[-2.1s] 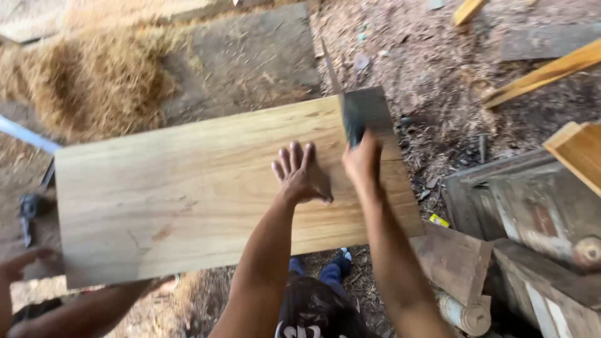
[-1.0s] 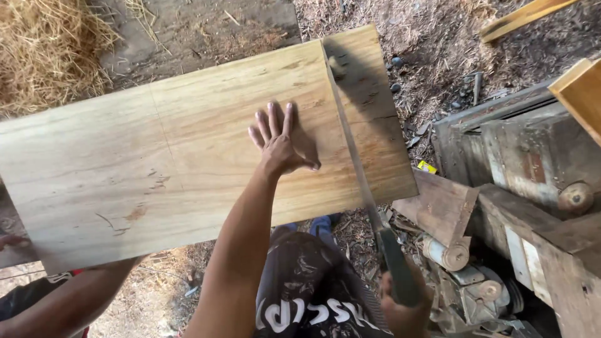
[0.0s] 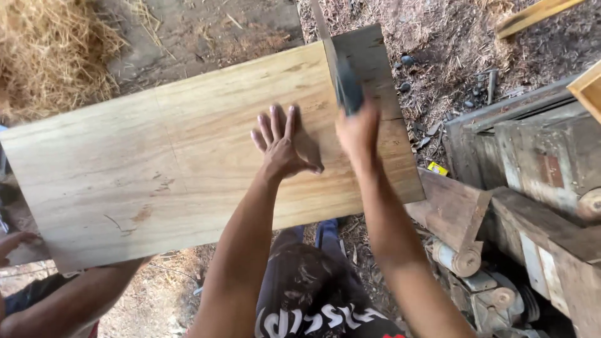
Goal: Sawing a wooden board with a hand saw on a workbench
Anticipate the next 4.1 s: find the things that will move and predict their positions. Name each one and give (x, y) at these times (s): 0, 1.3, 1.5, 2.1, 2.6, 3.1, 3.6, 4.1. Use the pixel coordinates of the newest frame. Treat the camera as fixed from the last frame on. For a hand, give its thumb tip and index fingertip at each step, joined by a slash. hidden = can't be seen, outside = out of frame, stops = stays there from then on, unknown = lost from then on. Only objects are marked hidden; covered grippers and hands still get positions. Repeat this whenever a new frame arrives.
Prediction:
hand saw with dark handle: (333, 62) (372, 225) (341, 98) (371, 193) (347, 111) (326, 53) (374, 210) (332, 89)
right hand: (344, 116)/(346, 115) (387, 287)/(395, 269) (351, 151)/(360, 136) (387, 267)/(395, 242) (360, 177)/(371, 153) (336, 93)/(342, 77) (398, 300)/(404, 278) (347, 136)/(356, 116)

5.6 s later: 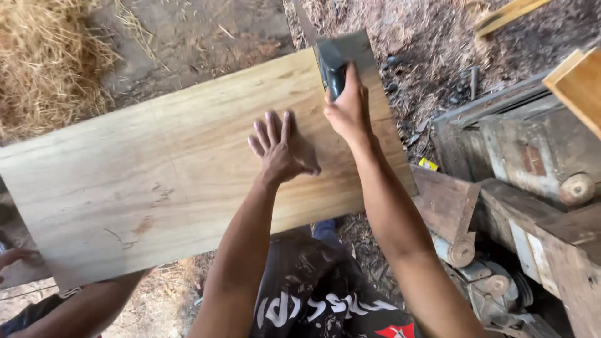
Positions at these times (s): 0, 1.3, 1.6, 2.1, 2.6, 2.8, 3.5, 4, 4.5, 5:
hand saw with dark handle: (318, 49) (318, 62) (363, 195) (320, 74) (333, 114) (309, 45) (323, 85) (358, 196) (315, 59) (358, 175)
right hand: (333, 101)/(338, 70) (331, 109)/(334, 91) (386, 274)/(399, 241) (333, 119)/(342, 106) (356, 175)/(362, 162) (331, 92)/(324, 95) (338, 140)/(345, 130) (375, 270)/(387, 246) (325, 91)/(325, 91) (383, 252)/(385, 238)

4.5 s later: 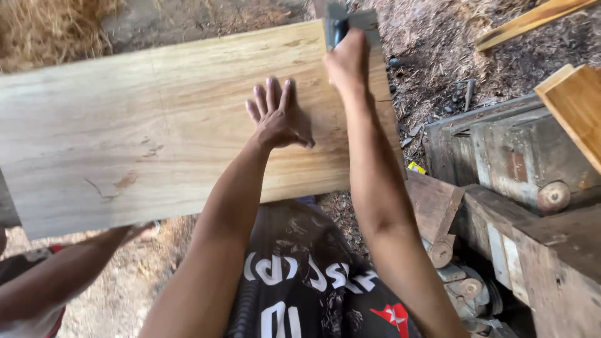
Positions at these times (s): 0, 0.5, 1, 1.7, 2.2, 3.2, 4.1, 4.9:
hand saw with dark handle: (330, 15) (357, 145) (340, 67) (329, 2) (330, 25) (342, 74) (349, 121) (359, 149)
right hand: (336, 52)/(336, 51) (373, 224)/(376, 209) (346, 131)/(358, 117) (339, 53)/(348, 14) (340, 82)/(345, 65) (354, 142)/(359, 147) (356, 189)/(364, 190) (386, 220)/(372, 207)

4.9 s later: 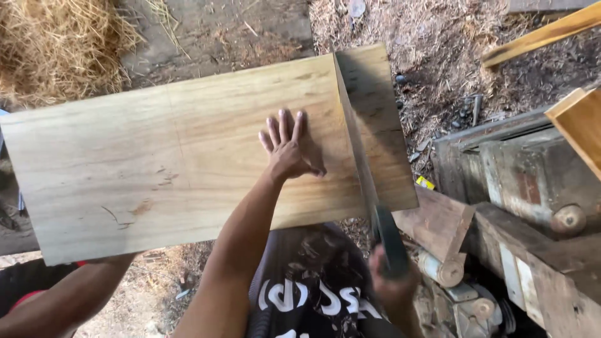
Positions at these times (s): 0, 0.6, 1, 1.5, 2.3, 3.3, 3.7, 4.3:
hand saw with dark handle: (366, 178) (337, 76) (364, 178) (333, 44) (338, 64) (361, 153) (342, 86) (366, 182)
left hand: (323, 173)/(297, 109) (322, 178)/(297, 110) (321, 173)/(297, 110) (318, 128)/(286, 97) (297, 143)/(259, 107) (292, 128)/(259, 106) stops
right hand: (394, 251)/(380, 236) (346, 120)/(350, 130) (399, 253)/(378, 253) (342, 67)/(345, 46) (347, 110)/(350, 98) (378, 220)/(374, 224) (350, 129)/(350, 136) (375, 269)/(378, 257)

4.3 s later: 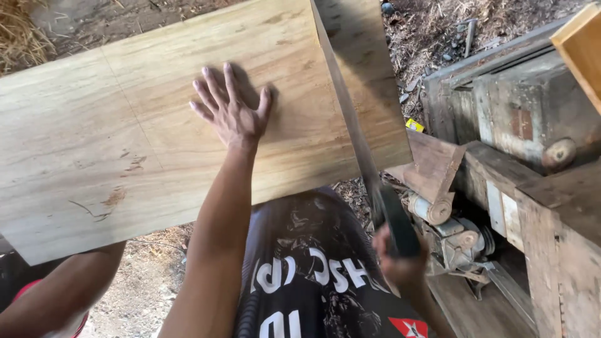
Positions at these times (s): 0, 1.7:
hand saw with dark handle: (360, 148) (333, 67)
right hand: (375, 241)/(377, 228) (341, 132)/(340, 133)

